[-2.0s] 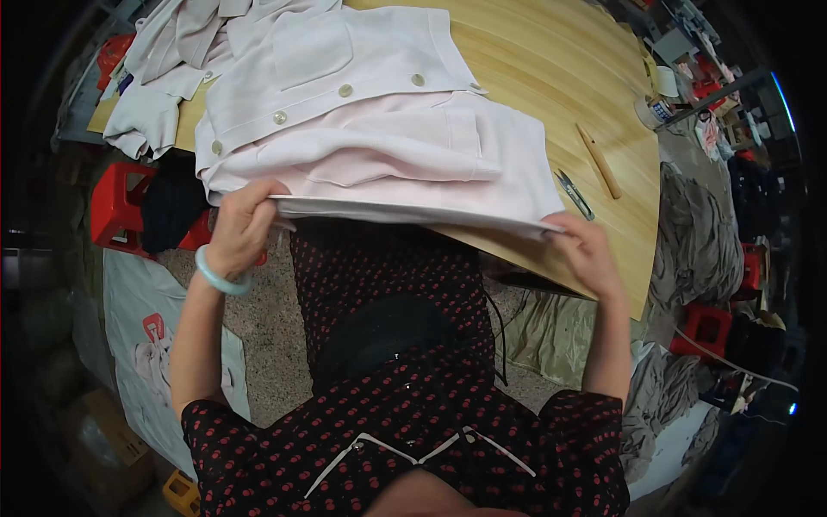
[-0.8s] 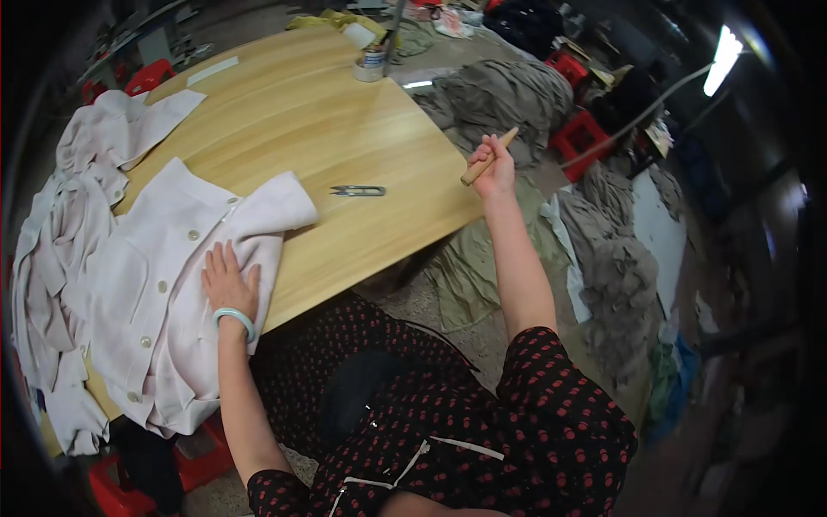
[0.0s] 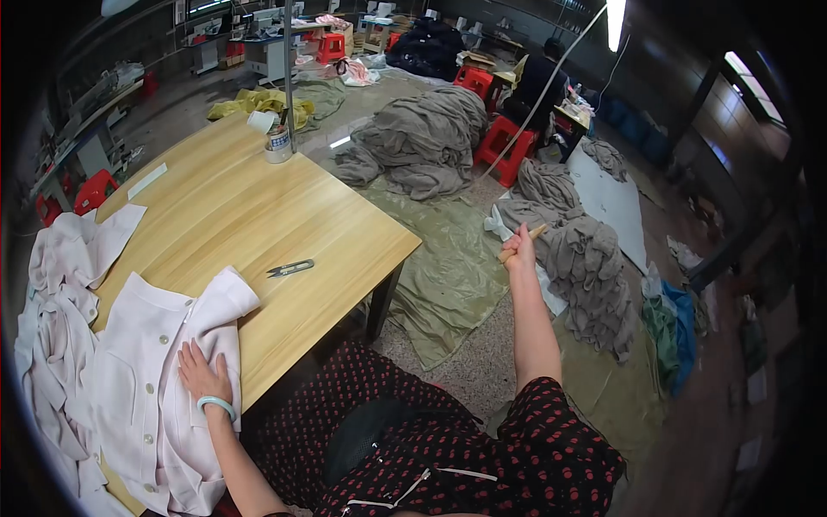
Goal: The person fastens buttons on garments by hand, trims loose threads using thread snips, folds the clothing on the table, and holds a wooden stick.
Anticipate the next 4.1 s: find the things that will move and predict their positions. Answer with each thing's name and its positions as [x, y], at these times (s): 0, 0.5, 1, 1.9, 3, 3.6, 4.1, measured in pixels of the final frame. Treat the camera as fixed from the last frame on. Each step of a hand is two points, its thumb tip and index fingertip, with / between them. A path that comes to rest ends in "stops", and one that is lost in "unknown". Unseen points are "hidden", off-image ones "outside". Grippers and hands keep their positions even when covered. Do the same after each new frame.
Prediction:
tapered wooden stick: [522, 242] [586, 244] [641, 267] [741, 257] [560, 186] [436, 237] [529, 217]
left hand: [217, 359]/[190, 342] [214, 356]/[188, 343] [213, 355]/[187, 343] [208, 355]/[187, 343] [262, 312]/[248, 297] [432, 212]/[434, 213] [400, 267]/[403, 273]
right hand: [525, 220]/[519, 230] [596, 226]/[590, 230] [655, 255]/[644, 258] [760, 236]/[739, 228] [556, 167]/[550, 189] [478, 215]/[456, 251] [536, 223]/[526, 223]

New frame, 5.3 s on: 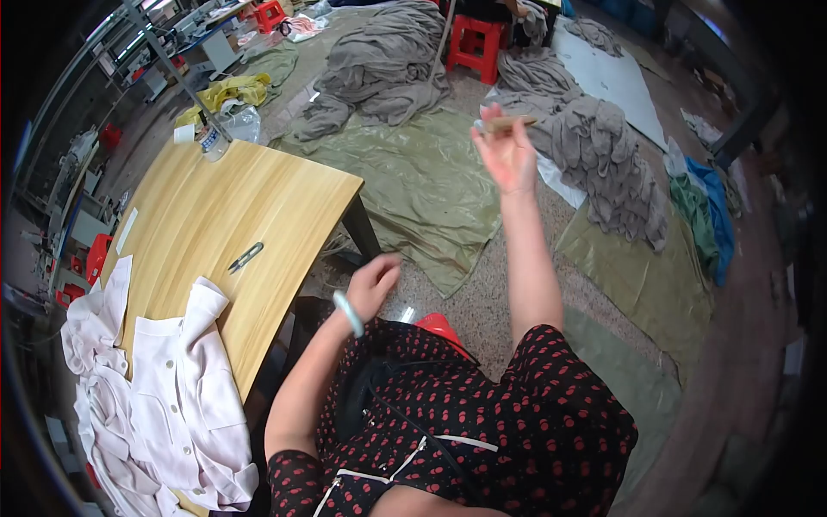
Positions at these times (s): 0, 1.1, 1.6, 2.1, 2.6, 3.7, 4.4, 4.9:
tapered wooden stick: [505, 123] [637, 227] [597, 218] [528, 184] [523, 119] [513, 173] [485, 229] [471, 282]
left hand: [398, 271]/[400, 262] [539, 265]/[570, 228] [508, 280]/[529, 243] [476, 274]/[480, 239] [473, 298]/[483, 271] [369, 305]/[370, 298] stops
right hand: [522, 121]/[504, 110] [635, 225]/[644, 177] [585, 216]/[595, 168] [502, 185]/[497, 153] [513, 117]/[503, 97] [498, 170]/[504, 180] [472, 233]/[481, 238] [460, 285]/[466, 292]

